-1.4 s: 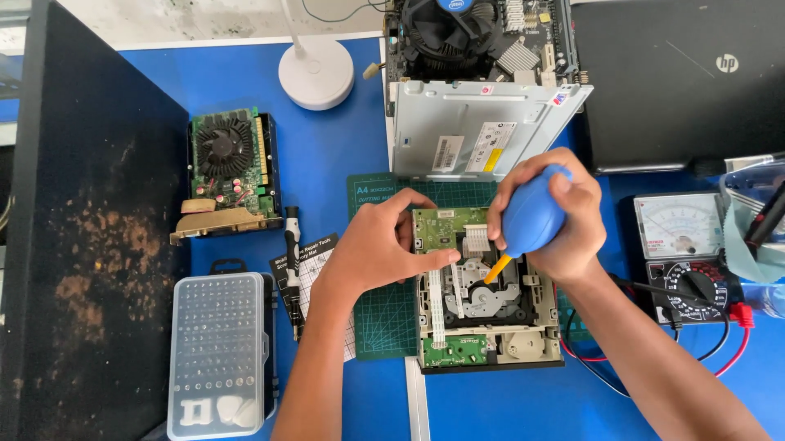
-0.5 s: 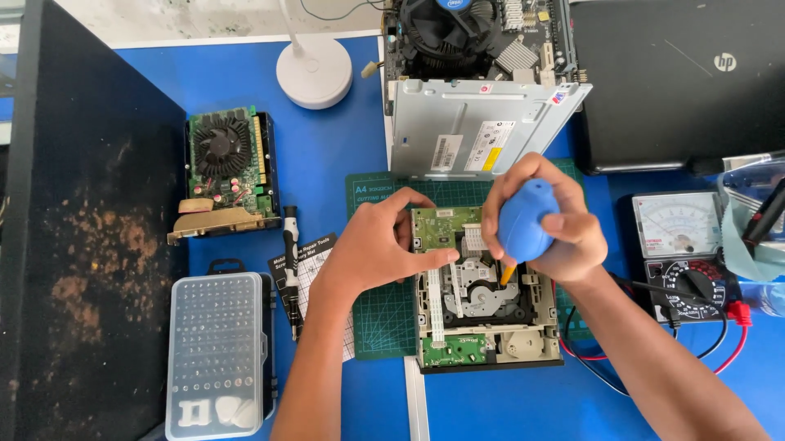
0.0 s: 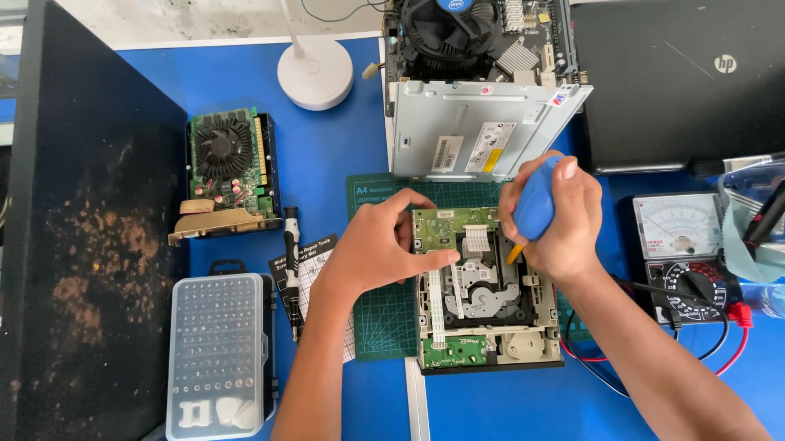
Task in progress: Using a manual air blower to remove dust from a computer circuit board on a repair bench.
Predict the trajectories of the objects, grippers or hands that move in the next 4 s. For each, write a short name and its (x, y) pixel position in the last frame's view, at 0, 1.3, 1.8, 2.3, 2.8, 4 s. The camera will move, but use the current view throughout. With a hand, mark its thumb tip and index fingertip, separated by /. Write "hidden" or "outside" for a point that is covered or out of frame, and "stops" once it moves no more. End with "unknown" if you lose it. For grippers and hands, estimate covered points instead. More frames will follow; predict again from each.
blue rubber air blower with yellow nozzle: (535, 206) (554, 193) (555, 186) (538, 196) (532, 200) (527, 193)
right hand: (570, 161)/(515, 185) (591, 140)/(561, 171) (584, 146)/(555, 157) (548, 161)/(530, 166) (533, 162)/(521, 173) (551, 143)/(532, 174)

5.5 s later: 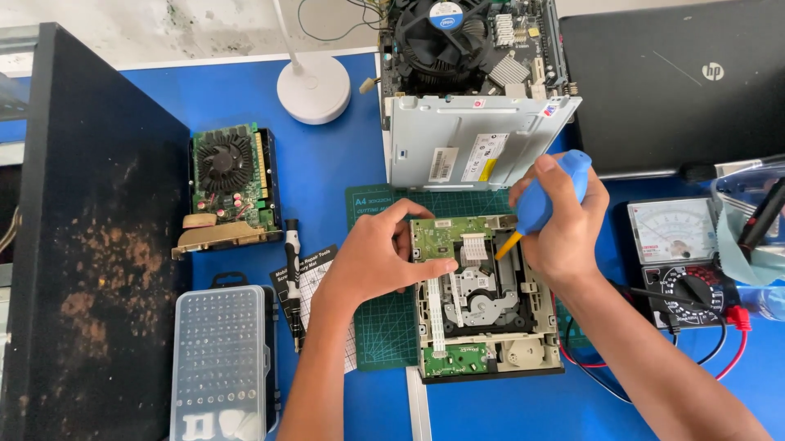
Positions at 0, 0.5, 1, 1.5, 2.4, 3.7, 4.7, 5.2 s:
blue rubber air blower with yellow nozzle: (537, 203) (532, 207) (530, 204) (526, 204) (527, 203) (527, 202) (524, 201) (526, 215)
right hand: (542, 158)/(540, 186) (533, 160)/(544, 194) (535, 156)/(541, 185) (541, 152)/(547, 198) (548, 151)/(549, 188) (547, 155)/(531, 171) (545, 154)/(533, 160) (525, 166)/(535, 174)

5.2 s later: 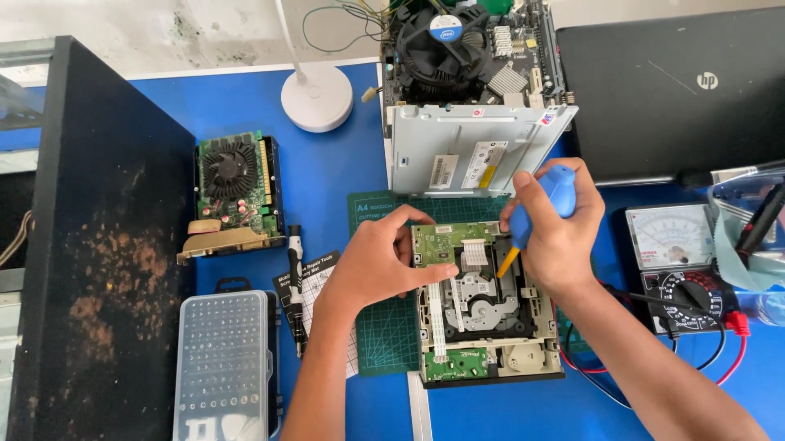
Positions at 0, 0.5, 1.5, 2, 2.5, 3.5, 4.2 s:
blue rubber air blower with yellow nozzle: (525, 220) (533, 209) (568, 197) (562, 211) (569, 210) (555, 204) (552, 200)
right hand: (524, 173)/(534, 181) (541, 165)/(542, 169) (536, 174)/(546, 206) (528, 185)/(531, 207) (528, 198)/(565, 230) (554, 161)/(558, 173) (514, 184)/(529, 210)

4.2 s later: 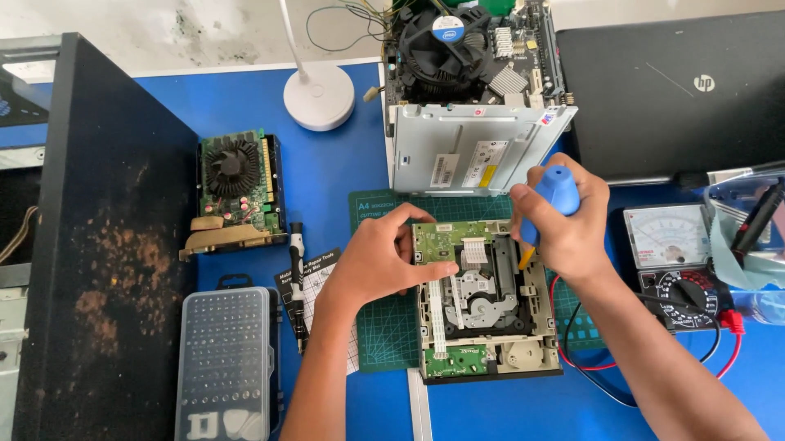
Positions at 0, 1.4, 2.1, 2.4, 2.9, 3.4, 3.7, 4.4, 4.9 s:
blue rubber air blower with yellow nozzle: (552, 198) (528, 207) (542, 199) (538, 203) (534, 221) (534, 225) (544, 212) (518, 236) (536, 230)
right hand: (515, 183)/(529, 208) (494, 202)/(507, 224) (513, 191)/(515, 202) (509, 193)/(517, 209) (506, 227)/(501, 228) (501, 235)/(512, 242) (512, 212)/(512, 210) (488, 249)/(483, 252) (518, 213)/(506, 221)

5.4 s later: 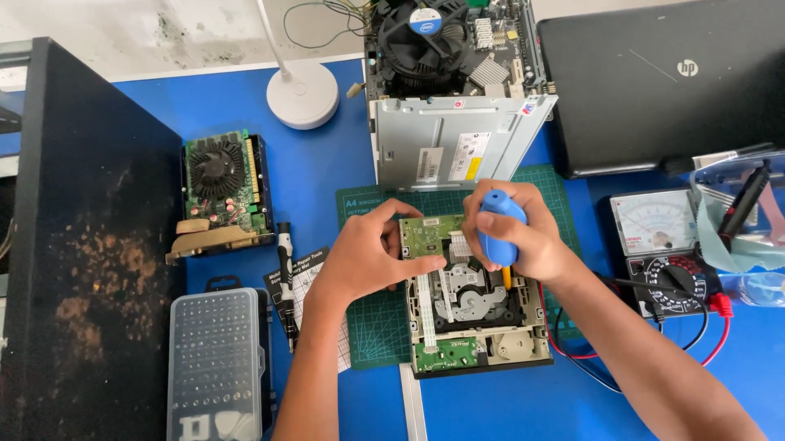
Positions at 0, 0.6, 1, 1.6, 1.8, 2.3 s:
blue rubber air blower with yellow nozzle: (498, 233) (501, 217) (497, 226) (496, 219) (504, 220) (511, 218)
right hand: (478, 221)/(474, 231) (500, 184)/(477, 199) (489, 206)/(462, 206) (492, 199)/(468, 184) (496, 198)/(478, 199) (506, 192)/(491, 208)

